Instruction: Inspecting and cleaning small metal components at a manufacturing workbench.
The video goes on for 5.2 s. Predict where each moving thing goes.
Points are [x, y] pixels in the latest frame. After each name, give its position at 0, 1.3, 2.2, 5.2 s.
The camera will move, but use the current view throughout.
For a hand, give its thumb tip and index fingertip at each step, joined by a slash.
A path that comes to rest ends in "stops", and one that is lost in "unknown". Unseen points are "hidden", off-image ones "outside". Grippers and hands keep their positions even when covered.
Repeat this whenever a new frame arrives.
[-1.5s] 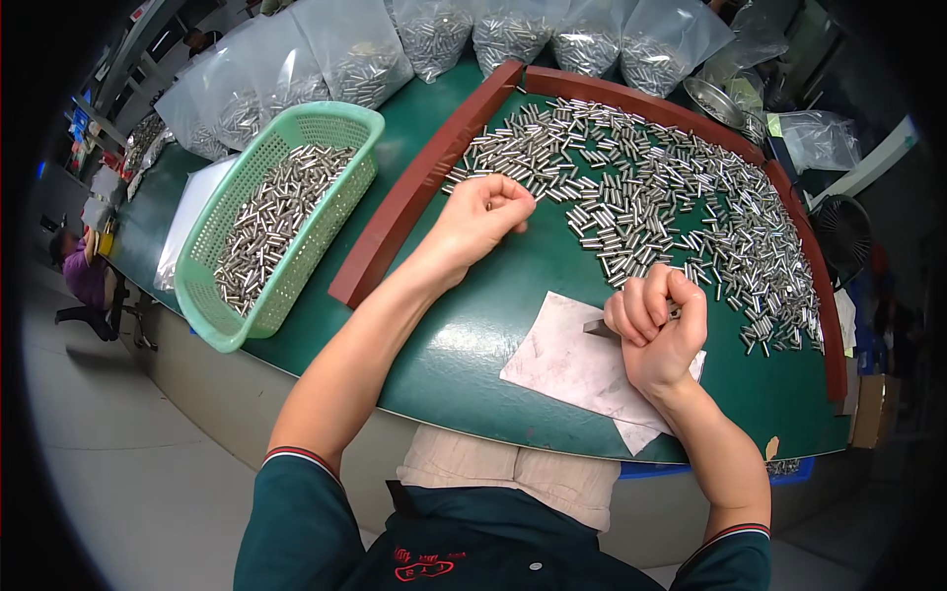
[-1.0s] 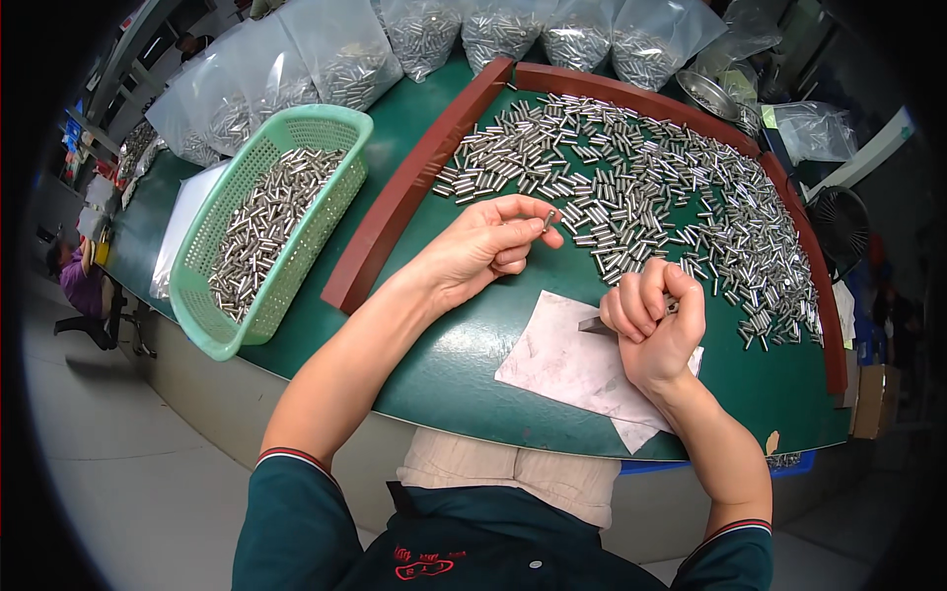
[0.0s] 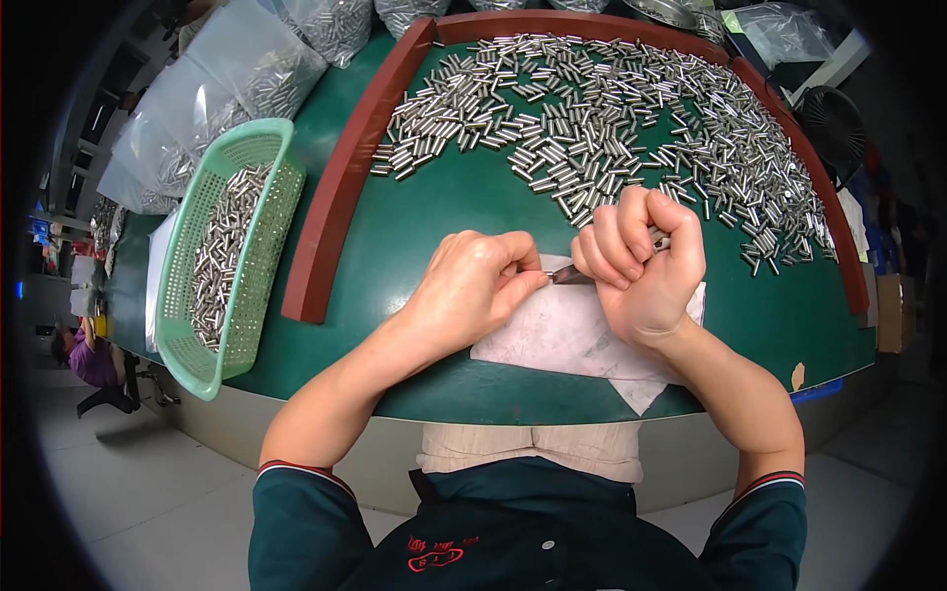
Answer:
small silver metal tube: [546, 275] [519, 220] hidden hidden
left hand: [533, 278]/[521, 273] [509, 217]/[523, 215] [421, 174]/[403, 174] [511, 201]/[491, 186]

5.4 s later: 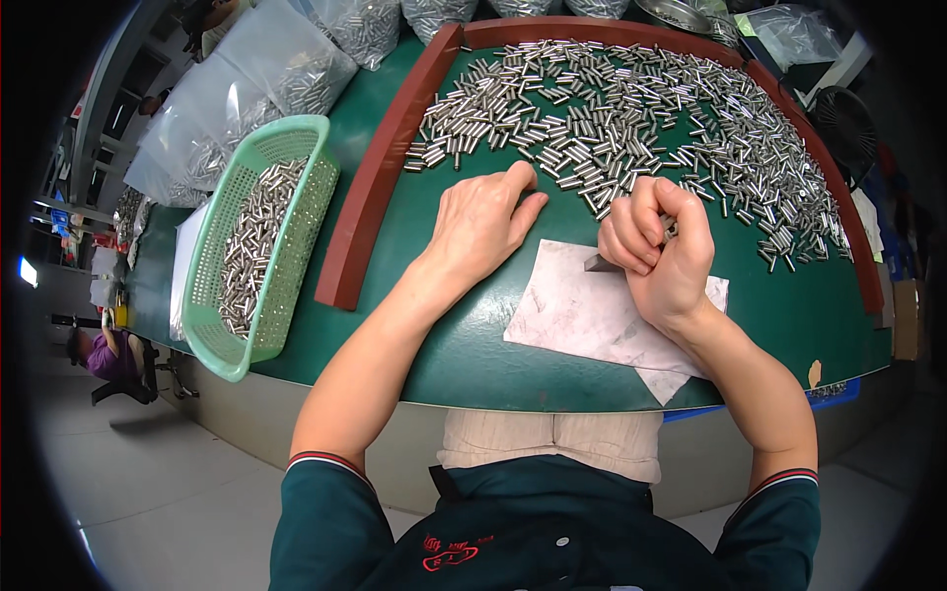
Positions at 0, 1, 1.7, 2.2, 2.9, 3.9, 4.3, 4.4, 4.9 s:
small silver metal tube: hidden hidden hidden [571, 272] [574, 272] [574, 273] [571, 272] [572, 270] [547, 200]
left hand: [537, 200]/[524, 189] [571, 191]/[568, 182] [568, 247]/[552, 248] [563, 265]/[542, 254] [554, 274]/[543, 271] [553, 274]/[545, 274] [561, 275]/[551, 266] [563, 272]/[552, 264] [539, 197]/[555, 201]

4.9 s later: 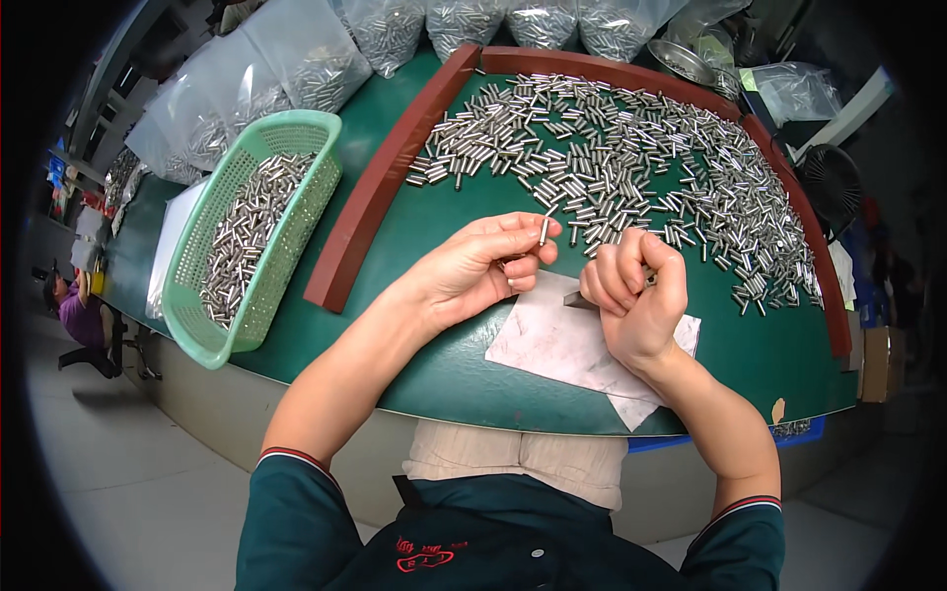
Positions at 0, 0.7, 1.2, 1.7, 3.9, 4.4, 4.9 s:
left hand: [538, 227]/[551, 233] [567, 239]/[554, 233] [545, 289]/[534, 284] [542, 289]/[533, 284] [526, 215]/[513, 211] [501, 209]/[500, 204] [500, 228]/[500, 214]

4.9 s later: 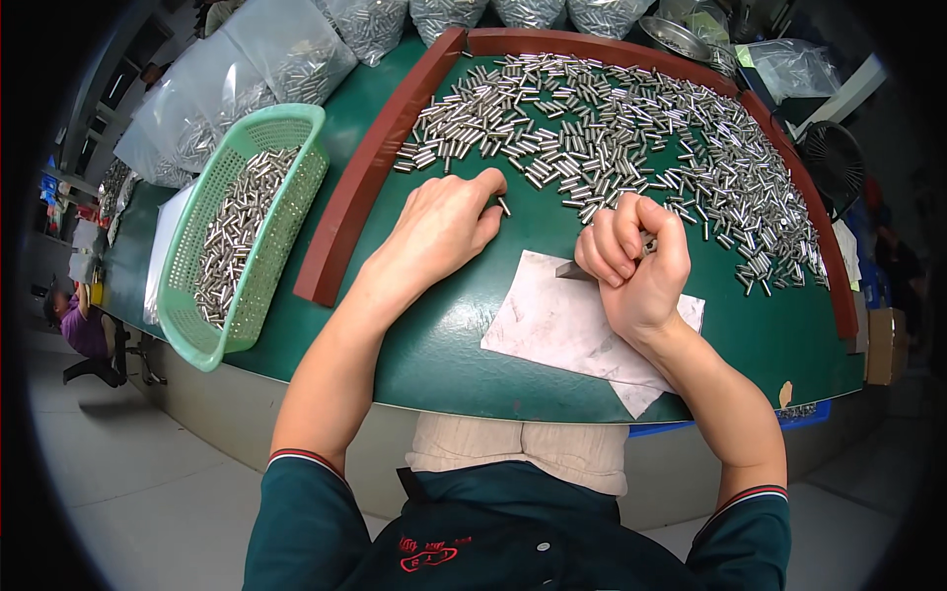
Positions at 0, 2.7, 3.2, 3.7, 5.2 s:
small silver metal tube: [503, 205] [553, 272] stops
left hand: [491, 210]/[490, 197] [533, 272]/[525, 268] stops

